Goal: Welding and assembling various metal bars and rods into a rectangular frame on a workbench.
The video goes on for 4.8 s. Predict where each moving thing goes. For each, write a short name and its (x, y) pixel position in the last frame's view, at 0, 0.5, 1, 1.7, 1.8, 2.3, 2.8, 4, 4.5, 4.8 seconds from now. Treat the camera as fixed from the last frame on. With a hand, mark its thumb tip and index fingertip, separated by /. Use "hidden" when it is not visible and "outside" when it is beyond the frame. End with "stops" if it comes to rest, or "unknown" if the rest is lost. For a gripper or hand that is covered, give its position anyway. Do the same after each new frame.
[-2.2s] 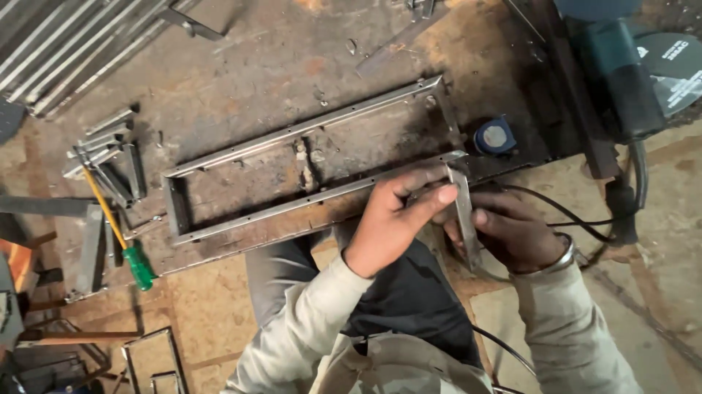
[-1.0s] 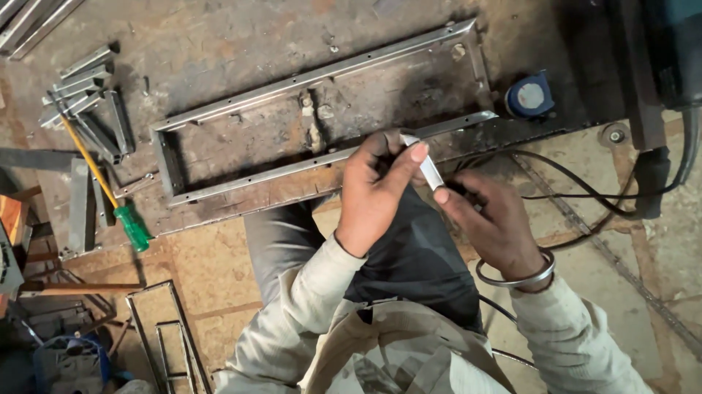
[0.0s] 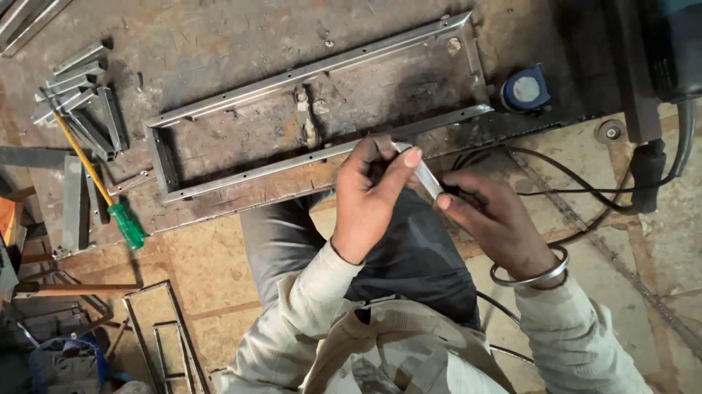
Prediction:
short mitred metal bar: (428, 180) (421, 183) (440, 175) (477, 67) (468, 62) (465, 60) (445, 65) (458, 76) stops
left hand: (412, 155)/(400, 160) (407, 162)/(413, 158) (435, 182)/(439, 154) (414, 50)/(400, 32) (413, 56)/(405, 39) (411, 63)/(406, 47) (453, 71)/(401, 13) stops
right hand: (439, 203)/(436, 192) (435, 200)/(438, 196) (461, 183)/(454, 155) (478, 87)/(498, 83) (475, 82)/(499, 80) (465, 79)/(493, 77) (436, 33)/(440, 35) (442, 34)/(443, 26) (440, 33)/(439, 26) (444, 32)/(446, 26)

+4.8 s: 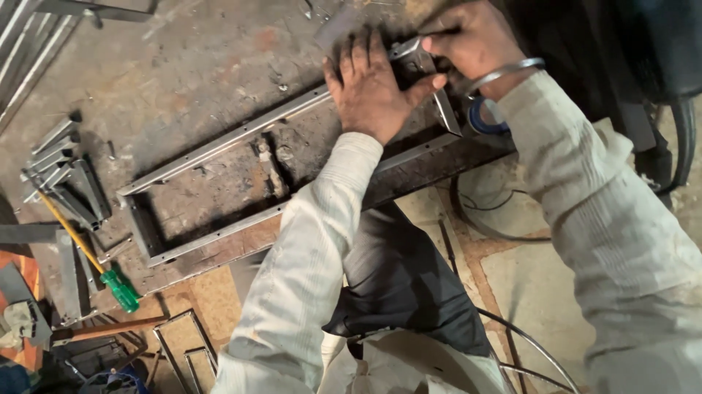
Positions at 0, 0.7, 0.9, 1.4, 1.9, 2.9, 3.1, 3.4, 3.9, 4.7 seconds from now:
short mitred metal bar: (440, 94) (434, 89) (432, 89) (430, 88) (418, 85) (405, 75) stops
black welding torch: hidden hidden hidden hidden hidden outside outside outside (510, 63) (498, 60)
left hand: (444, 82)/(367, 25) (443, 77)/(367, 26) (442, 78)/(365, 27) (441, 74)/(366, 24) (429, 69)/(350, 18) (425, 71)/(352, 30) (424, 71)/(354, 29) (435, 72)/(365, 28) stops
right hand: (422, 40)/(423, 31) (424, 40)/(425, 29) (422, 40)/(424, 36) (412, 36)/(416, 33) (454, 68)/(470, 49) (688, 233)/outside outside outside (517, 86)/(547, 124) (503, 72)/(540, 114)

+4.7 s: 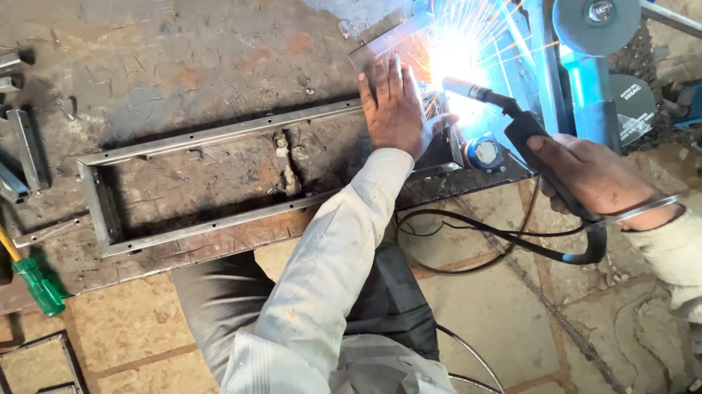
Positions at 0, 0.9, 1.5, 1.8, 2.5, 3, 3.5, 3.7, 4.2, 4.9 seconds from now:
black welding torch: (524, 128) (550, 196) (525, 230) (507, 233) (491, 239) (494, 236) (490, 235) (491, 235) (493, 223) (513, 156)
left hand: (459, 117)/(400, 61) (452, 112)/(395, 54) (445, 109)/(388, 46) (456, 106)/(415, 35) (449, 178)/(455, 125) (419, 170)/(411, 128) (397, 164)/(396, 144) (397, 165)/(396, 144) (396, 166)/(394, 146) (381, 165)/(384, 145)
right hand: (531, 139)/(543, 176) (558, 217)/(546, 231) (531, 258)/(519, 254) (514, 260)/(509, 247) (495, 264)/(499, 246) (498, 263)/(501, 245) (495, 262)/(497, 245) (497, 261)/(498, 243) (499, 253)/(499, 237) (477, 201)/(512, 181)

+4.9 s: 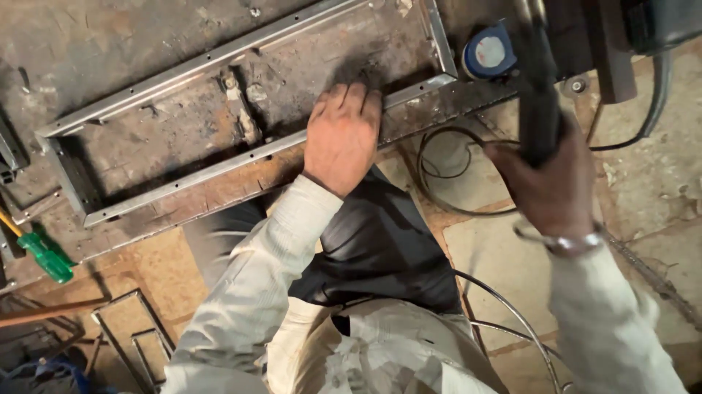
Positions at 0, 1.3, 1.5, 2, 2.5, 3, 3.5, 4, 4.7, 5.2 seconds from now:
black welding torch: (537, 93) (402, 101) (404, 101) (399, 101) (399, 103) (404, 99) (461, 111) (533, 192) (510, 178) (505, 184)
left hand: (372, 120)/(375, 95) (363, 113)/(366, 88) (365, 112)/(366, 88) (366, 111)/(367, 87) (369, 109)/(367, 90) (367, 112)/(369, 88) (363, 109)/(367, 82) (357, 108)/(359, 79) (354, 107)/(358, 77) (364, 108)/(365, 85)
right hand: (492, 154)/(536, 126) (401, 135)/(440, 57) (401, 132)/(444, 57) (403, 137)/(437, 58) (404, 139)/(437, 58) (405, 138)/(435, 55) (442, 161)/(477, 107) (540, 216)/(514, 221) (517, 195)/(499, 211) (513, 204)/(492, 213)

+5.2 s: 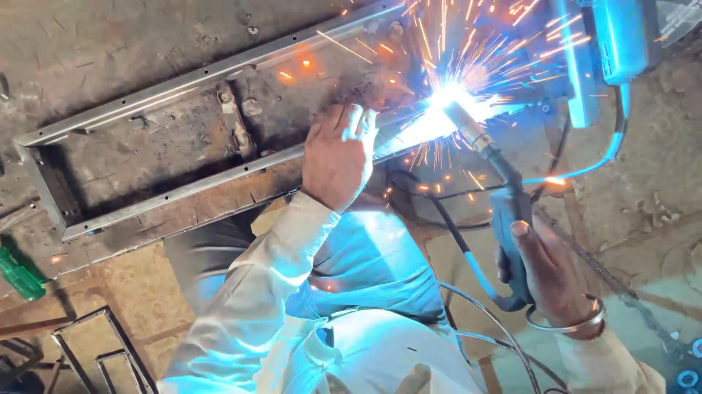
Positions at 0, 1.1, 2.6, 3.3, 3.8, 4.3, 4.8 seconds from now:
black welding torch: (511, 202) (531, 196) (500, 212) (494, 136) (490, 86) (296, 179) (222, 220)
left hand: (369, 134)/(369, 113) (374, 127)/(375, 102) (434, 124)/(423, 66) (211, 199)/(143, 166) (93, 322)/(24, 318) (150, 316)/(125, 289) (175, 290)/(163, 263)
right hand: (520, 222)/(500, 230) (538, 218)/(518, 220) (500, 239)/(506, 220) (502, 238)/(496, 223) (578, 114)/(562, 100) (306, 241)/(341, 188) (222, 270)/(265, 230)

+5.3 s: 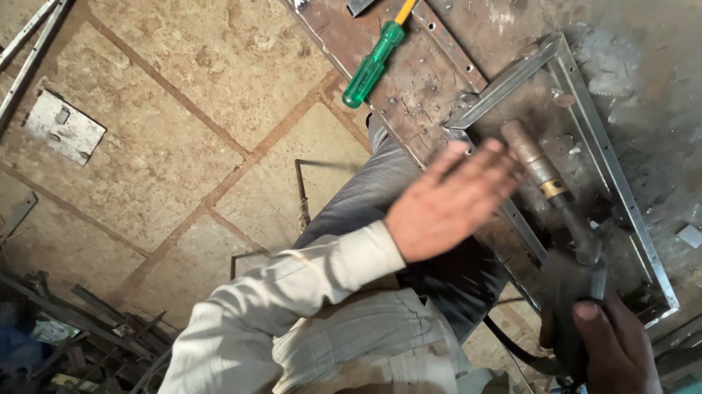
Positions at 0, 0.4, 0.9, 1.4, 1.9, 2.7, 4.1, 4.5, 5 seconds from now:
black welding torch: (579, 265) (597, 269) (602, 265) (572, 255) (557, 241) (582, 240) (562, 240) (562, 234) (588, 235)
left hand: (492, 211)/(509, 174) (464, 178)/(470, 119) (487, 202)/(505, 163) (500, 213)/(528, 186) (505, 210)/(520, 189) (509, 210)/(533, 185) (510, 207)/(529, 187) (493, 208)/(509, 194) (507, 201)/(524, 180)
right hand: (585, 301)/(563, 288) (604, 303)/(573, 292) (605, 301)/(579, 282) (578, 291)/(560, 294) (565, 279)/(553, 290) (591, 276)/(563, 289) (573, 277)/(549, 269) (570, 274)/(565, 247) (601, 272)/(568, 302)

